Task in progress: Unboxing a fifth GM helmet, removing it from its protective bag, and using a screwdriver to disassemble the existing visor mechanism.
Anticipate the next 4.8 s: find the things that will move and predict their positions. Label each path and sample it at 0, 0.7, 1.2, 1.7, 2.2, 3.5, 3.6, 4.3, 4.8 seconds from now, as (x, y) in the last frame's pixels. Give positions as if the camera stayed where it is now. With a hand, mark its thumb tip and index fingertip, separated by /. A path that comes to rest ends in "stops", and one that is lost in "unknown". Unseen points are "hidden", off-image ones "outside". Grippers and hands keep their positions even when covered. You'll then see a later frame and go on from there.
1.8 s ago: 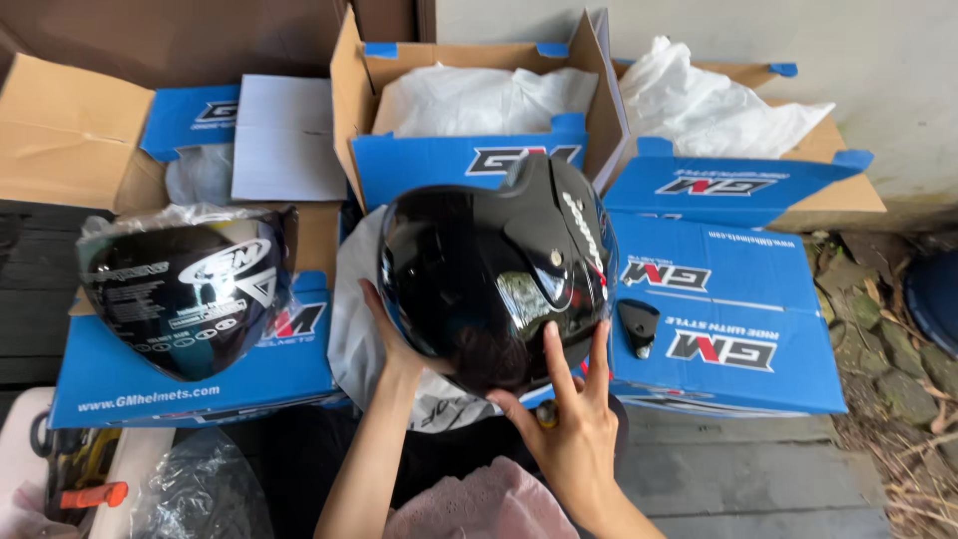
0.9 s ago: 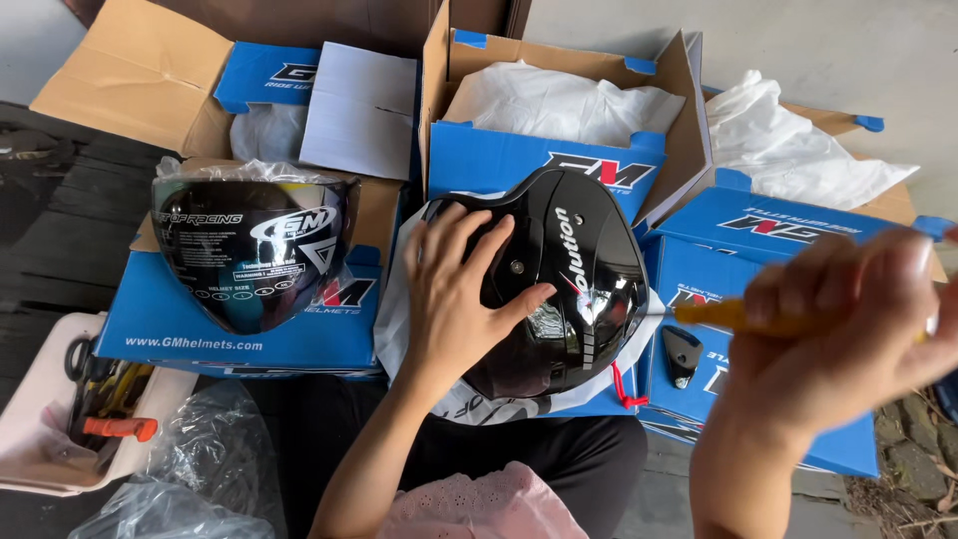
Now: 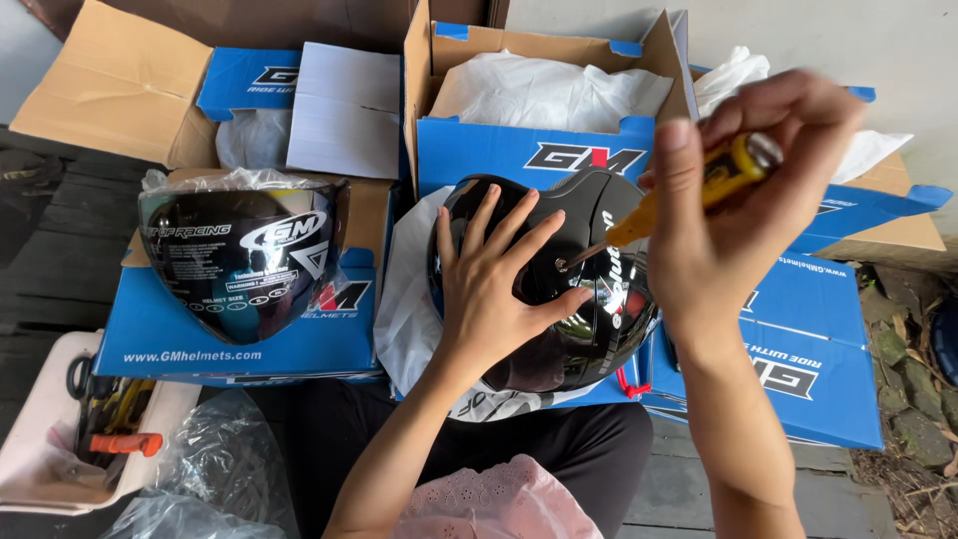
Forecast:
yellow-handled screwdriver: (666, 202) (668, 209) (672, 199) (684, 212) (681, 200) (662, 171) (658, 170) (645, 178) (646, 171)
small silver screw: (561, 265) (576, 260) (582, 261) (583, 254) (579, 261) (573, 257) (572, 255) (568, 245) (569, 244)
left hand: (592, 296)/(564, 223) (608, 293)/(577, 219) (615, 292)/(583, 218) (615, 287)/(583, 217) (589, 344)/(557, 223) (584, 327)/(555, 221) (583, 326)/(554, 220) (585, 302)/(554, 212) (585, 302)/(557, 213)
right hand: (683, 119)/(746, 125) (683, 142)/(757, 65) (698, 116)/(708, 142) (877, 174)/(750, 202) (748, 119)/(743, 152) (643, 93)/(681, 108) (629, 100)/(689, 101) (638, 98)/(659, 112) (638, 146)/(651, 141)

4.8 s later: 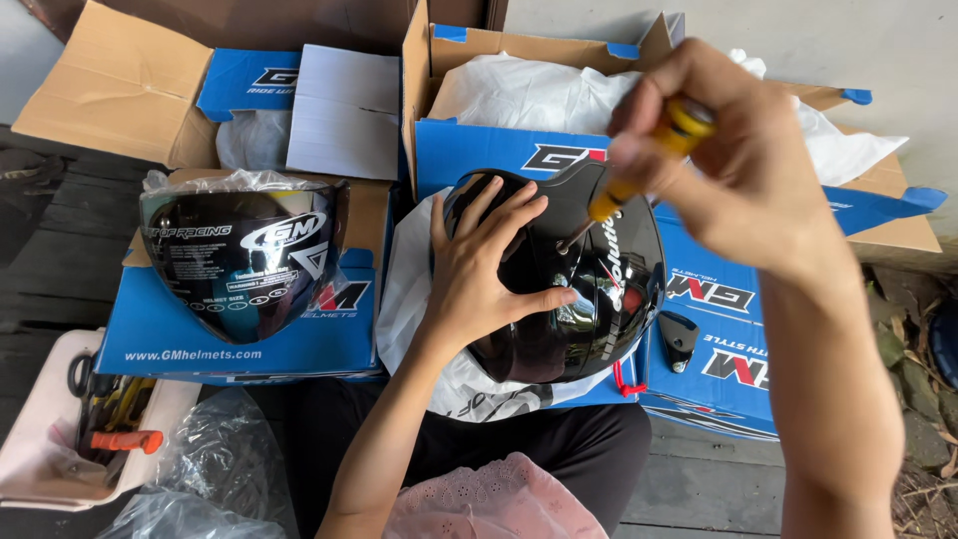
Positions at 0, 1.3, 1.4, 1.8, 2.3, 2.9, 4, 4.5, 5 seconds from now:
yellow-handled screwdriver: (632, 177) (608, 193) (611, 191) (623, 178) (617, 187) (640, 192) (609, 189) (633, 177) (616, 193)
left hand: (577, 305)/(549, 216) (579, 311)/(550, 221) (581, 313)/(552, 222) (577, 307)/(550, 218) (571, 307)/(543, 219) (578, 308)/(548, 219) (576, 293)/(544, 222) (575, 284)/(560, 247) (573, 286)/(560, 261)
right hand: (624, 152)/(637, 148) (607, 119)/(641, 142) (597, 134)/(648, 146) (650, 190)/(634, 144) (642, 112)/(686, 128) (620, 118)/(637, 107) (618, 111)/(629, 106) (632, 193)/(642, 132) (604, 112)/(661, 129)

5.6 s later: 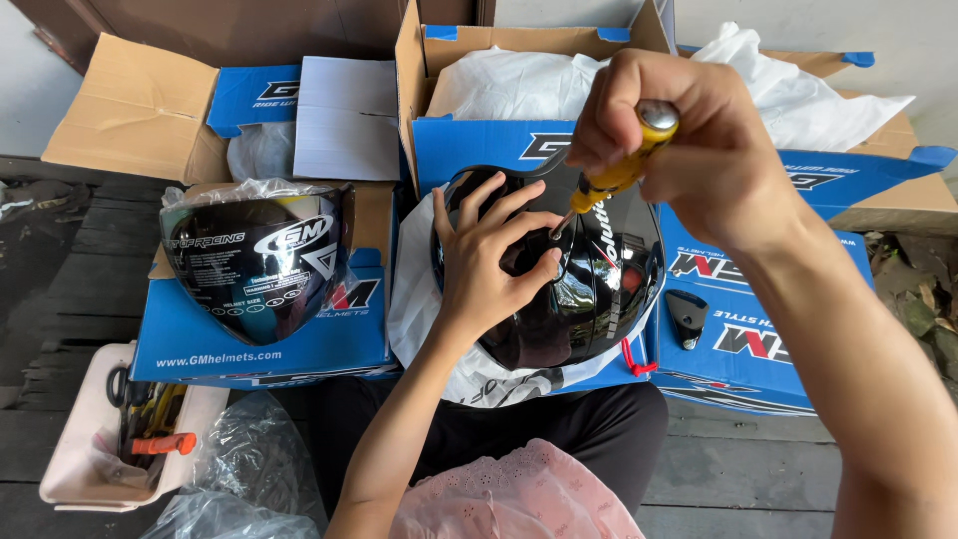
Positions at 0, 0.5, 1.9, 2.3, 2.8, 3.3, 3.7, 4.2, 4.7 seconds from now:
yellow-handled screwdriver: (608, 171) (611, 157) (587, 236) (645, 259) (794, 268) (749, 279) (731, 215) (597, 269) (839, 322)
black visor side cover plate: (548, 244) (548, 244) (550, 241) (550, 223) (718, 217) (694, 244) (686, 244) stops
small silver screw: (555, 235) (558, 236) (538, 230) (532, 224) hidden hidden hidden (547, 248) hidden
left hand: (562, 258)/(562, 239) (562, 253)/(563, 238) (535, 239)/(543, 237) (531, 235)/(535, 227) (541, 251)/(542, 244) (543, 260)/(548, 253) (546, 261)/(552, 251) (549, 256)/(551, 245) (561, 268)/(554, 228)
right hand: (629, 187)/(634, 159) (592, 173)/(643, 93) (545, 296)/(548, 185) (565, 215)/(561, 196) (733, 200)/(738, 186) (699, 226)/(703, 215) (686, 220)/(685, 212) (549, 271)/(544, 259) (719, 286)/(720, 302)

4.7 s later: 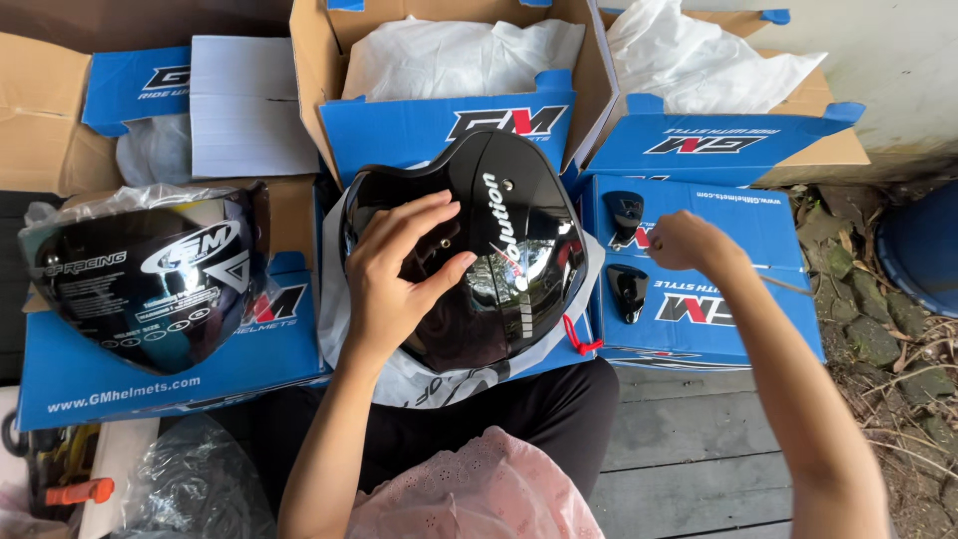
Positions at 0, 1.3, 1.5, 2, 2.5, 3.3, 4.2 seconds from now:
glossy black helmet: (465, 252) (464, 246) (472, 246) (476, 242) (463, 256) (480, 291) (480, 270)
yellow-handled screwdriver: (763, 277) (555, 296) (564, 302) (564, 300) (567, 303) (592, 340) (679, 347)
tinted GM visor: (150, 280) (150, 280) (153, 283) (160, 285) (142, 302) (297, 130) (409, 469)
left hand: (475, 257)/(461, 215) (267, 246)/(258, 208) (161, 256)/(108, 220) (169, 294)/(91, 266) (135, 344)/(83, 317) outside (343, 379)/(363, 312)
right hand: (652, 252)/(654, 267) (506, 317)/(513, 235) (517, 318)/(524, 239) (520, 319)/(529, 235) (521, 306)/(528, 239) (543, 345)/(555, 275) (525, 354)/(534, 262)

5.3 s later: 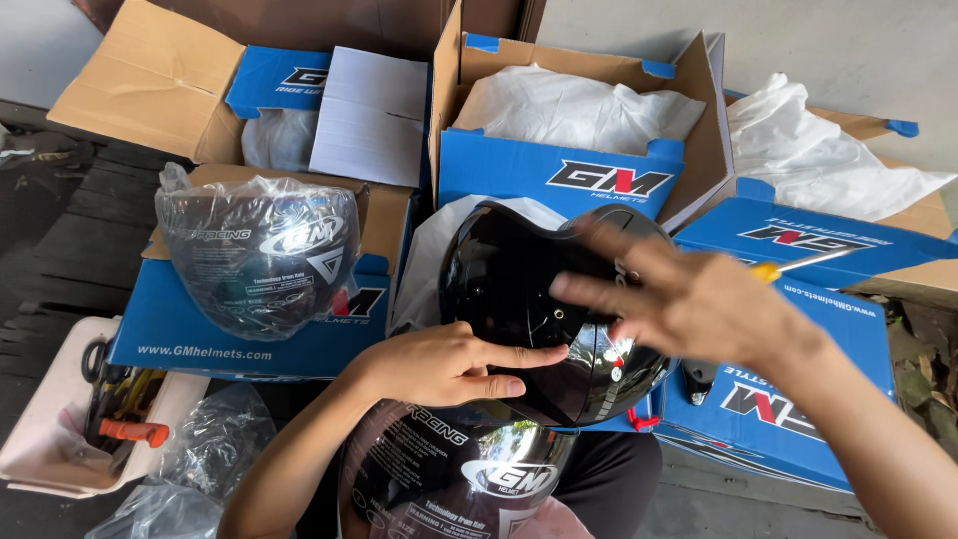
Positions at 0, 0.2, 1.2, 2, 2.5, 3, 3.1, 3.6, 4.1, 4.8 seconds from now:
glossy black helmet: (554, 310) (556, 310) (550, 303) (555, 304) (569, 332) (569, 358) (568, 363) (565, 347) (594, 360) (596, 362)
yellow-handled screwdriver: (769, 273) (757, 254) (759, 264) hidden hidden (690, 372) (687, 386) (724, 351) (737, 355) (754, 337)
tinted GM visor: (454, 464) (453, 467) (445, 461) (443, 471) (543, 213) (589, 234) (590, 258) (592, 267) (614, 298) (611, 286)
left hand: (519, 400)/(565, 361) (518, 400)/(565, 360) (507, 382)/(555, 342) (507, 385)/(554, 344) (420, 67)/(433, 80) (500, 132)/(507, 146) (507, 149)/(514, 164) (508, 156)/(495, 179) (541, 400)/(515, 257) (580, 452)/(541, 308)
right hand: (616, 348)/(562, 293) (605, 329)/(550, 291) (622, 320)/(571, 286) (613, 323)/(605, 240) (621, 329)/(658, 311) (624, 388)/(715, 288) (622, 394)/(677, 298) (657, 292)/(663, 281) (686, 306)/(698, 301) (697, 270)/(697, 265)

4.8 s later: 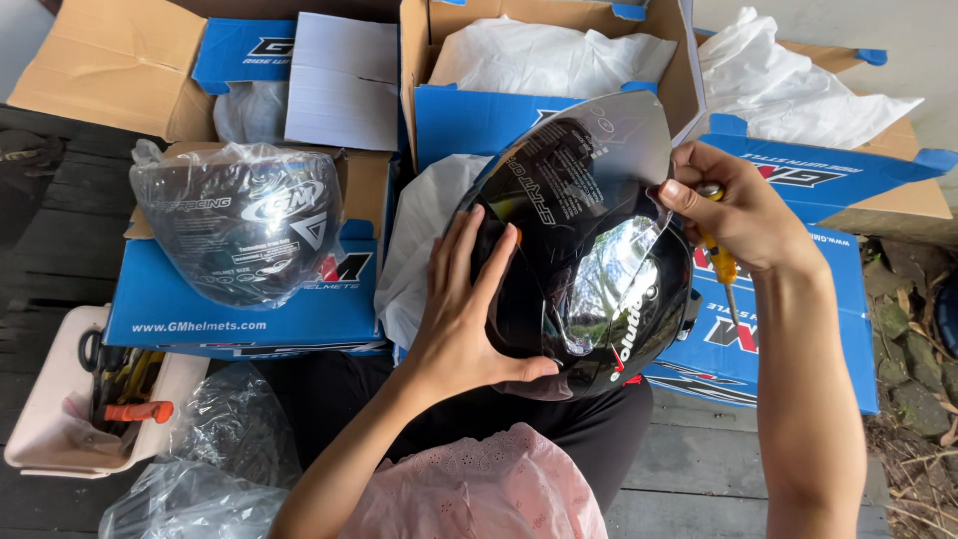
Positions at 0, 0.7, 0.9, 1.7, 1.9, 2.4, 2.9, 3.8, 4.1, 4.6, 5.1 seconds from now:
glossy black helmet: (572, 292) (583, 294) (583, 291) (575, 281) (583, 281) (578, 284) (579, 276) (571, 279) (566, 273) (564, 265) (574, 265)
yellow-handled screwdriver: (720, 255) (713, 249) (712, 248) (716, 245) (718, 246) (704, 233) (698, 196) (682, 192) (675, 183) hidden hidden
tinted GM visor: (581, 217) (583, 215) (582, 212) (580, 204) (589, 204) (588, 211) (591, 202) (572, 202) (564, 202) (549, 191) (553, 188)
left hand: (561, 376)/(513, 240) (571, 369)/(542, 257) (571, 367)/(541, 253) (598, 343)/(586, 259) (602, 346)/(586, 257) (598, 343)/(584, 254) (599, 339)/(584, 247) (583, 325)/(573, 256) (579, 320)/(568, 248) (568, 296)/(559, 227) (557, 295)/(559, 242)
right hand: (663, 195)/(664, 192) (663, 195)/(670, 190) (657, 196)/(667, 197) (661, 186)/(652, 185) (669, 188)/(663, 192) (671, 198)/(673, 195) (664, 165)/(669, 206) (640, 176)/(643, 194) (635, 171)/(638, 188) (728, 179)/(738, 182) (690, 305)/(718, 301)

